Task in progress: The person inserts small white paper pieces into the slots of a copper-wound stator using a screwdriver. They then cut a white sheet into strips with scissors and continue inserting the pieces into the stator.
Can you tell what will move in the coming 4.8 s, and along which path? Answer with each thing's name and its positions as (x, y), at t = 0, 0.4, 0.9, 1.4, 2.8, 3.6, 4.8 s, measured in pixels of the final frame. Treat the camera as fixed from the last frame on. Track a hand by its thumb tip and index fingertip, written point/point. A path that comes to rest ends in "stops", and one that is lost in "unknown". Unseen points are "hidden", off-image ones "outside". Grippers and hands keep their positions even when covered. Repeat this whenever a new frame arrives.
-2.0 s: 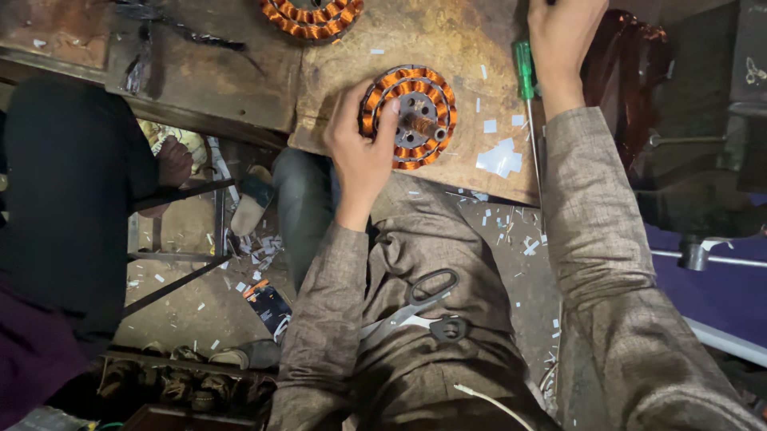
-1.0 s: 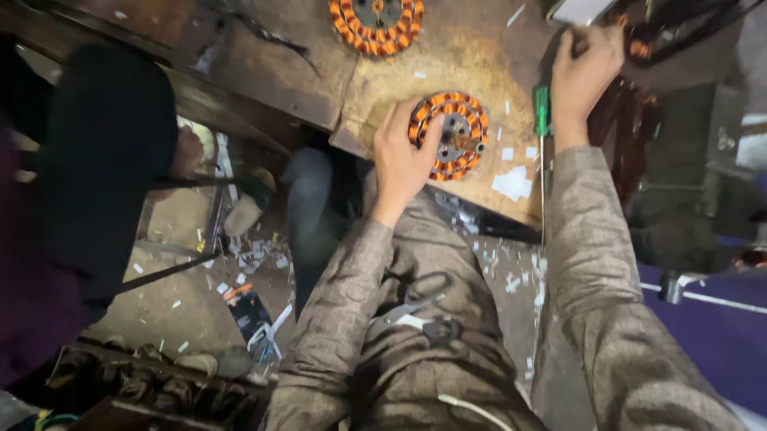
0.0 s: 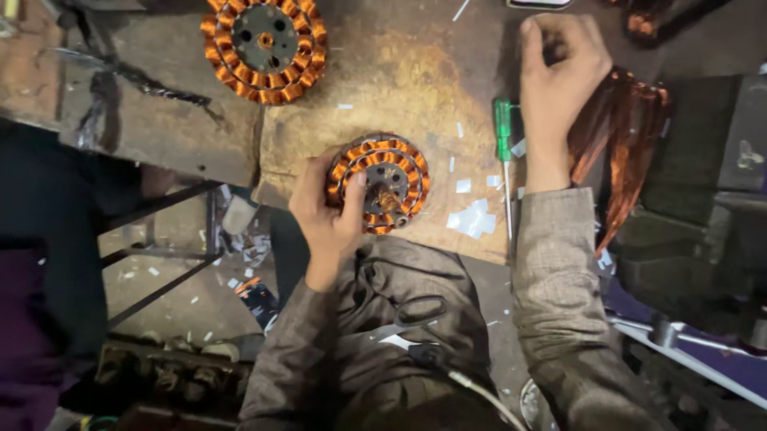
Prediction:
copper-wound stator with shaft: (379, 183) (380, 184) (380, 193) (383, 182) (435, 219) (431, 222) (450, 225)
green-handled screwdriver: (506, 174) (506, 174) (506, 174) (506, 174) (506, 174) (527, 157) (680, 290)
left hand: (358, 173)/(341, 153) (357, 169)/(342, 151) (359, 177)/(342, 159) (365, 172)/(344, 150) (430, 241)/(426, 237) (426, 231)/(412, 218) (455, 242)/(452, 215)
right hand: (531, 27)/(538, 29) (506, 24)/(543, 9) (511, 23)/(524, 30) (522, 206)/(529, 205) (459, 236)/(472, 231) (526, 226)/(547, 212) (586, 267)/(576, 254)

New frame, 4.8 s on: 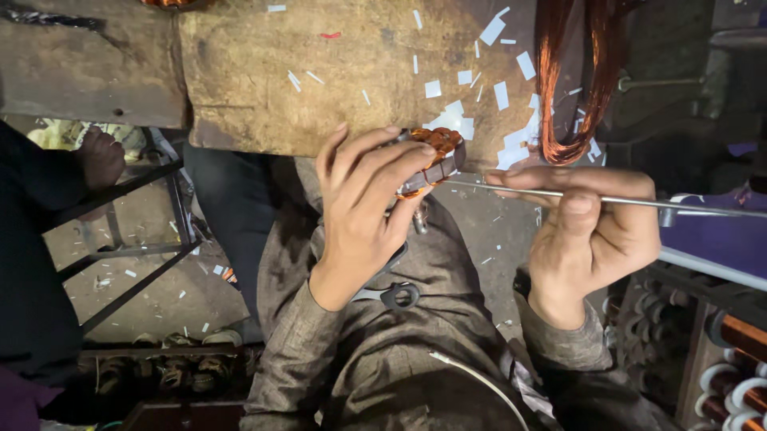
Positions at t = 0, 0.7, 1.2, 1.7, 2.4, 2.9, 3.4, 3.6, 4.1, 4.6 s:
copper-wound stator with shaft: (422, 165) (424, 150) (427, 143) (420, 143) (427, 128) (344, 116) (334, 103) (341, 90) stops
green-handled screwdriver: (683, 207) (706, 250) (503, 250) (691, 132) (663, 168) (482, 91) stops
small white paper piece: hidden hidden hidden hidden hidden hidden (436, 163) (426, 179) (418, 220) (424, 233)
left hand: (428, 184)/(425, 152) (434, 165)/(426, 128) (438, 167)/(431, 120) (433, 162)/(430, 121) (449, 150)/(446, 103) (339, 87)/(314, 46) (310, 76)/(263, 30) (329, 189)/(322, 188) (402, 225)/(402, 219) (412, 240)/(409, 233)
right hand: (587, 194)/(566, 181) (580, 206)/(549, 185) (443, 185)/(463, 165) (567, 138)/(548, 126) (565, 149)/(532, 141) (492, 127)/(507, 113) (430, 186)/(441, 169) (433, 185)/(442, 180) (424, 223)/(423, 213) (430, 236)/(433, 223)

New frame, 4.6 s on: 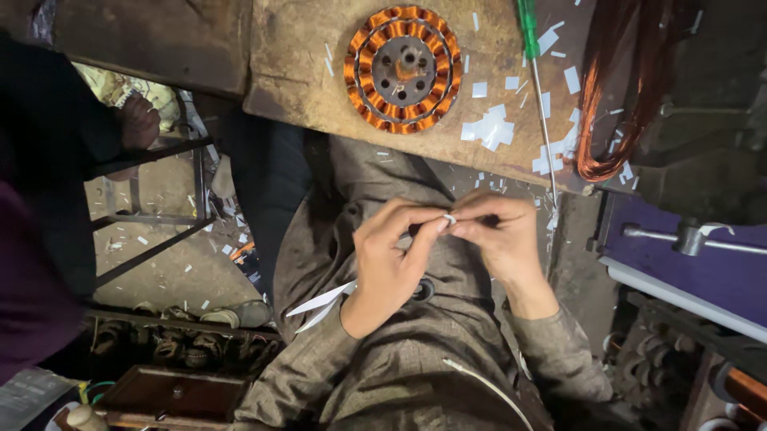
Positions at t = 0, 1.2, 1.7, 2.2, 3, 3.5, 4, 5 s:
small white paper piece: (449, 219) (387, 137) outside outside (326, 3) hidden hidden hidden
left hand: (441, 218)/(439, 211) (371, 127)/(365, 126) outside outside (324, 5)/(314, 7) (324, 23)/(315, 16) (283, 121)/(279, 120) (318, 12)/outside
right hand: (453, 227)/(457, 216) (520, 81)/(527, 81) outside outside outside outside (359, 69)/(358, 51) outside

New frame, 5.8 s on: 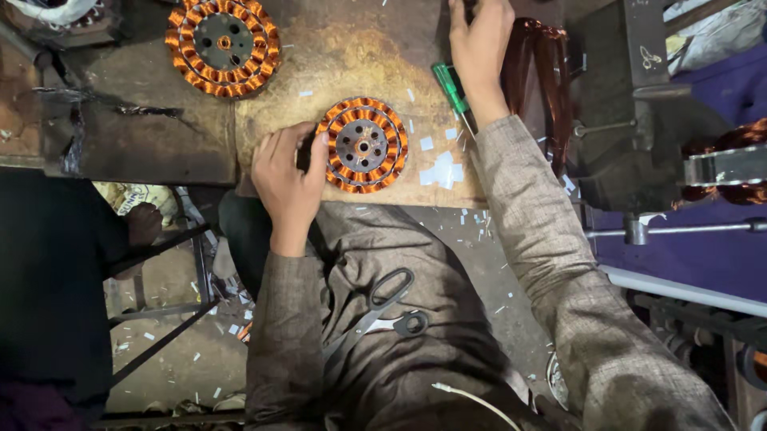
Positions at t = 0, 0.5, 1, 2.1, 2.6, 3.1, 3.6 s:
copper-wound stator with shaft: (362, 145) (362, 145) (366, 148) (412, 200) (412, 209) (423, 205) (430, 215)
small white paper piece: hidden hidden hidden (437, 212) (415, 226) (412, 223) (418, 228)
left hand: (322, 136)/(310, 128) (326, 137)/(316, 129) (327, 138)/(315, 131) (386, 230)/(367, 201) (382, 234)/(365, 205) (389, 234)/(374, 198) (399, 234)/(394, 202)
right hand: outside/(475, 7) (455, 10)/(465, 7) (461, 15)/(475, 18) (432, 212)/(443, 205) (420, 223)/(425, 222) (421, 223)/(425, 222) (427, 234)/(428, 227)

